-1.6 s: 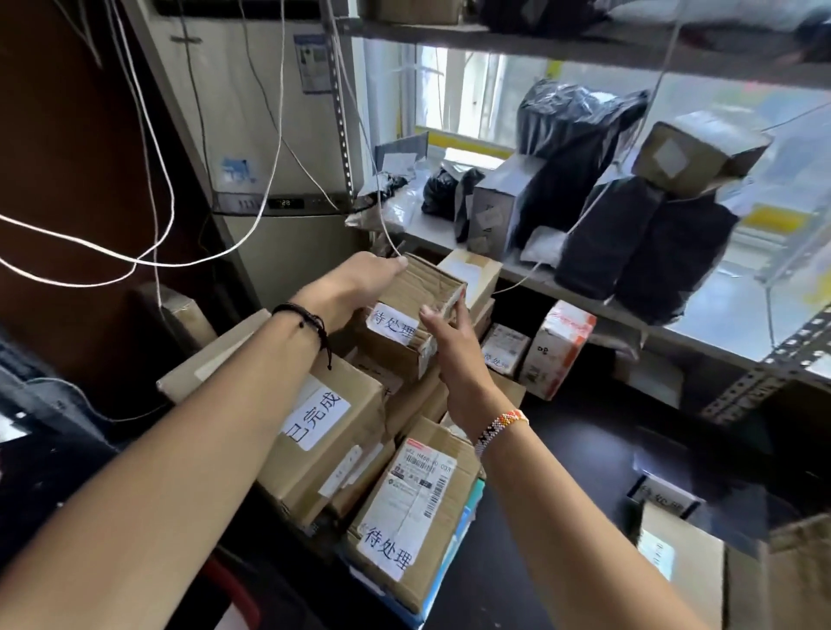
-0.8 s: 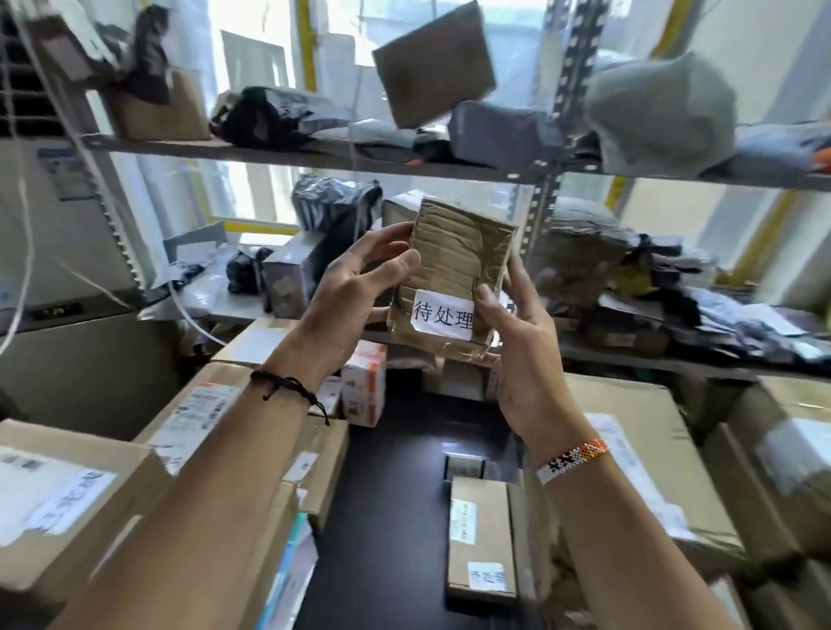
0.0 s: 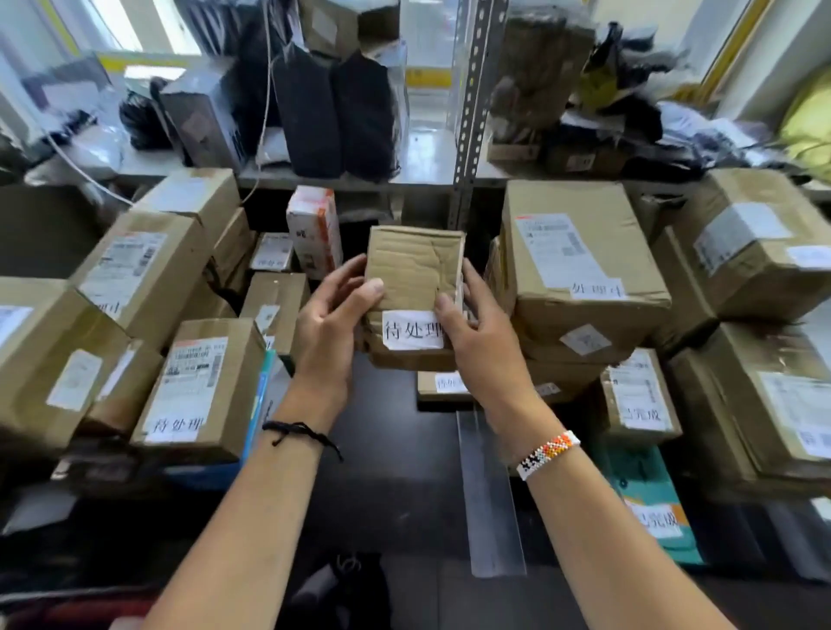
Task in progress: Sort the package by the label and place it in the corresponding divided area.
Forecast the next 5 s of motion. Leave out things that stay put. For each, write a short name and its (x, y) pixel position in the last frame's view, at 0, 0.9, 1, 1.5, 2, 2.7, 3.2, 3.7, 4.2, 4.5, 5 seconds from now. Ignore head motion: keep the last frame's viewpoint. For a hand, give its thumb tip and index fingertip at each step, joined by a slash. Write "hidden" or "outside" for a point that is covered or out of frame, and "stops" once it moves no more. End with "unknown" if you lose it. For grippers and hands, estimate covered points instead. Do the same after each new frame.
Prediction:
small worn cardboard box labeled 待处理: (414, 292) (440, 406) (441, 410) (452, 420) (458, 432) stops
wide cardboard box labeled 已完成: (45, 357) (45, 357) (45, 357) (45, 357) (45, 357) (45, 357) outside (98, 147) (336, 95) (531, 89) outside
left hand: (381, 286)/(368, 261) (416, 401)/(409, 385) (419, 408)/(410, 392) (427, 433)/(422, 416) (378, 401)/(378, 388) outside outside outside (276, 67)/(274, 34) (471, 58)/(466, 24) (799, 121)/(741, 71)
right hand: (437, 293)/(456, 250) (457, 410)/(457, 388) (458, 417)/(467, 392) (451, 445)/(456, 414) (398, 412)/(398, 374) outside/(90, 286) outside/(90, 289) (179, 184)/(246, 129) (428, 158)/(476, 130) (600, 159)/(610, 126) outside

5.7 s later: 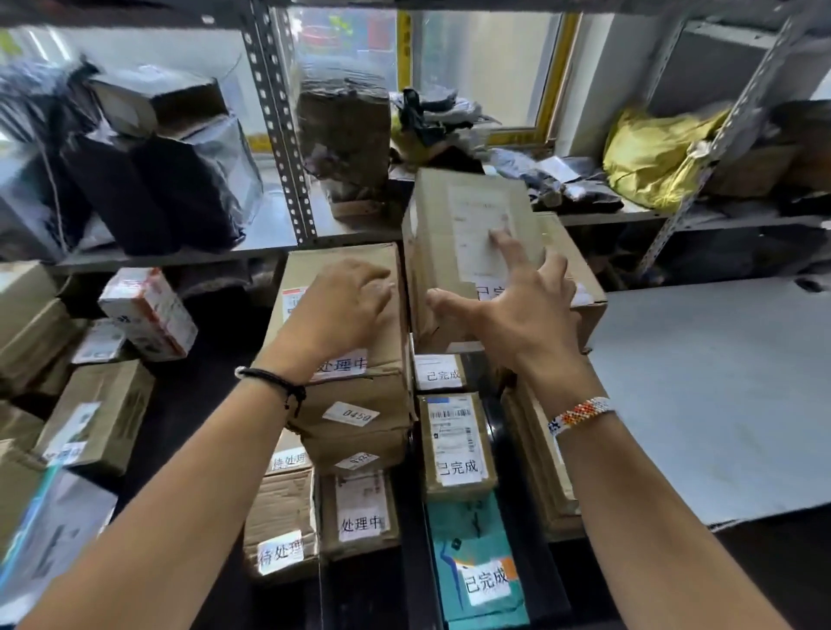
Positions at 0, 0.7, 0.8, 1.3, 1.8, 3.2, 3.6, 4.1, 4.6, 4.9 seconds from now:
wide cardboard box labeled 已完成: (474, 253) (447, 327) (448, 327) (456, 344) stops
long cardboard box labeled 处理中: outside outside outside outside outside outside outside (189, 110) (302, 279) (299, 389)
left hand: (390, 284)/(392, 273) (379, 300)/(382, 283) (379, 300)/(383, 282) (357, 276)/(345, 234) (56, 301)/(42, 263) outside outside (95, 87)/(146, 67) (238, 286)/(261, 250) (238, 408)/(261, 348)
right hand: (429, 291)/(492, 230) (429, 339)/(453, 314) (432, 336)/(455, 314) (375, 270)/(387, 224) outside/(8, 252) outside outside (235, 121)/(259, 40) (348, 296)/(384, 208) (331, 420)/(384, 321)

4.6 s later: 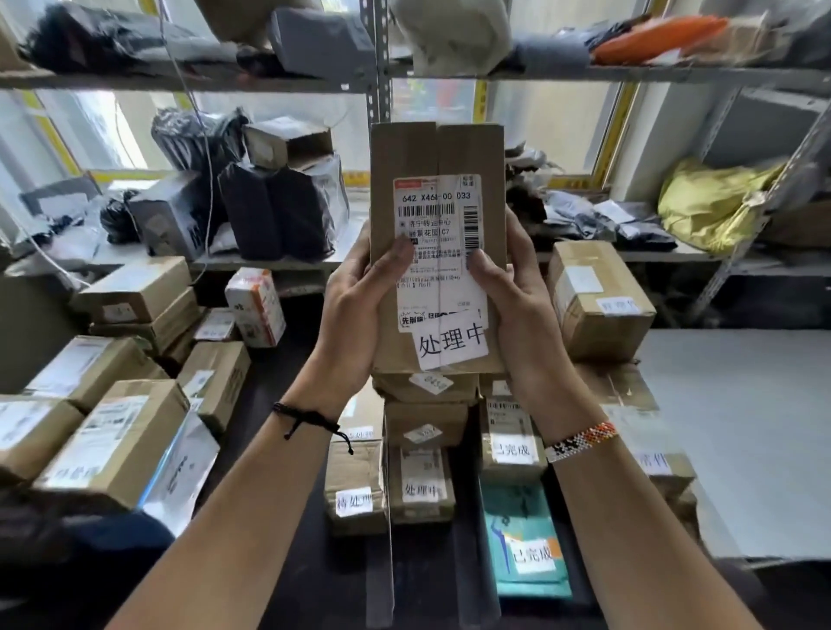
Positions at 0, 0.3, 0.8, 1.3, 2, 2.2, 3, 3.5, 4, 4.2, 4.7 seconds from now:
long cardboard box labeled 处理中: (438, 249) (430, 322) (436, 425) (452, 512) (447, 560) (443, 589) (439, 577) (422, 566) (428, 588) stops
left hand: (406, 246)/(411, 231) (392, 326)/(399, 298) (410, 422)/(414, 397) (433, 499)/(434, 478) (425, 546)/(408, 512) (421, 571)/(418, 540) (421, 585)/(417, 558) outside/(455, 582) outside/(442, 594) outside/(441, 592) (420, 602)/(440, 558)
right hand: (470, 260)/(494, 209) (452, 339)/(486, 284) (457, 434)/(483, 385) (473, 507)/(484, 467) (471, 566)/(465, 549) (472, 590)/(462, 575) (459, 586)/(470, 545) (453, 584)/(452, 554) (446, 627)/outside outside outside

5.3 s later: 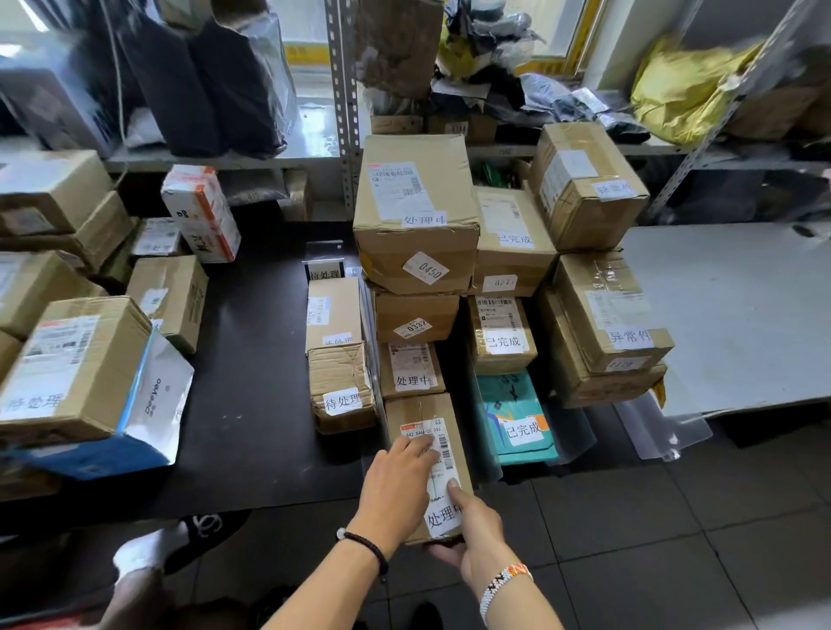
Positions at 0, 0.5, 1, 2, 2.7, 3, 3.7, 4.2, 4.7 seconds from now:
long cardboard box labeled 处理中: (431, 465) (431, 468) (412, 453) stops
taped cardboard box labeled 待处理: (71, 366) (71, 366) (71, 366) (71, 366) (116, 350) (149, 331) (281, 245) (300, 302) (343, 361)
left hand: (424, 469)/(442, 436) (418, 461)/(433, 437) (409, 415)/(412, 384) (167, 376)/(147, 345) (61, 368)/(55, 335) (73, 329)/(61, 316) (232, 235)/(231, 238) (268, 298)/(265, 303) (316, 351)/(326, 362)
right hand: (440, 489)/(438, 500) (442, 477)/(453, 507) (481, 413)/(514, 412) (179, 373)/(199, 322) (110, 354)/(129, 326) (147, 333)/(172, 303) (290, 258)/(315, 216) (317, 310)/(329, 278) (362, 376)/(365, 354)

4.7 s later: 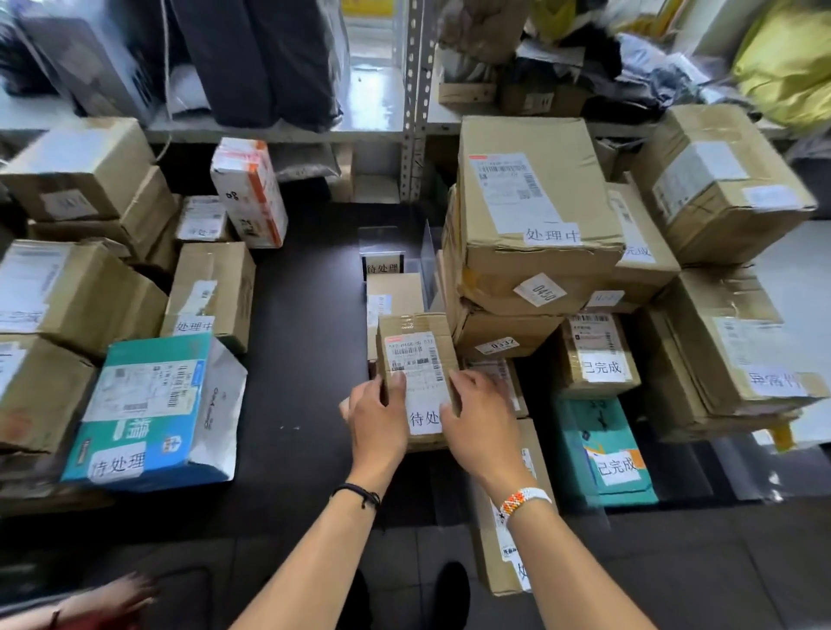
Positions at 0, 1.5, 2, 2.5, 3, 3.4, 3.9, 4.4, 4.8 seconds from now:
small cardboard box labeled 处理中: (32, 390) outside (95, 276) (316, 203) (359, 202) (367, 236) (429, 327) (528, 391) (515, 392)
left hand: (394, 370)/(399, 378) outside outside (306, 184)/(270, 179) (343, 178)/(317, 160) (336, 198)/(324, 192) (399, 291)/(378, 286) (464, 402)/(459, 368) (450, 407)/(457, 369)
right hand: (447, 402)/(446, 374) outside (95, 351)/(105, 212) (312, 271)/(372, 181) (332, 249)/(400, 185) (316, 272)/(392, 225) (381, 406)/(473, 349) (487, 422)/(543, 402) (467, 420)/(522, 397)

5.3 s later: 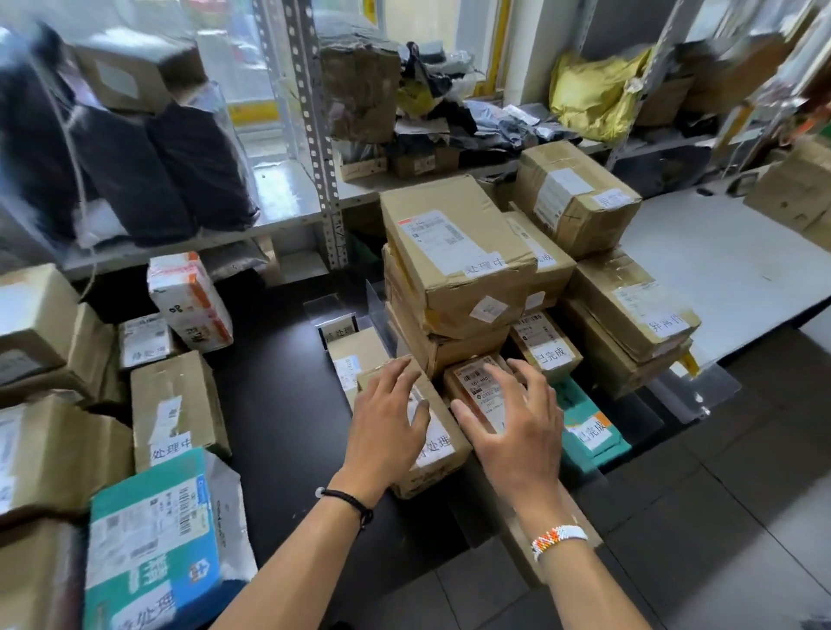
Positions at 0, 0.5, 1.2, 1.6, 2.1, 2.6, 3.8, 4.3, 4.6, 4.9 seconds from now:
small square cardboard box labeled 已完成: (26, 461) (26, 461) (4, 450) (128, 333) (265, 277) (353, 366) (620, 399) (599, 393) (592, 382) (578, 394)
left hand: (425, 399)/(419, 364) (159, 358)/(146, 338) outside (72, 338)/(57, 302) (225, 277)/(213, 241) (308, 337)/(328, 332) (471, 374)/(481, 381) stops
right hand: (459, 400)/(488, 367) (154, 384)/(189, 341) (19, 451)/(48, 393) (163, 339)/(170, 290) (297, 285)/(306, 235) (303, 415)/(392, 316) (601, 425)/(669, 361) (586, 415)/(633, 358) (578, 406)/(622, 346) (571, 422)/(603, 360)

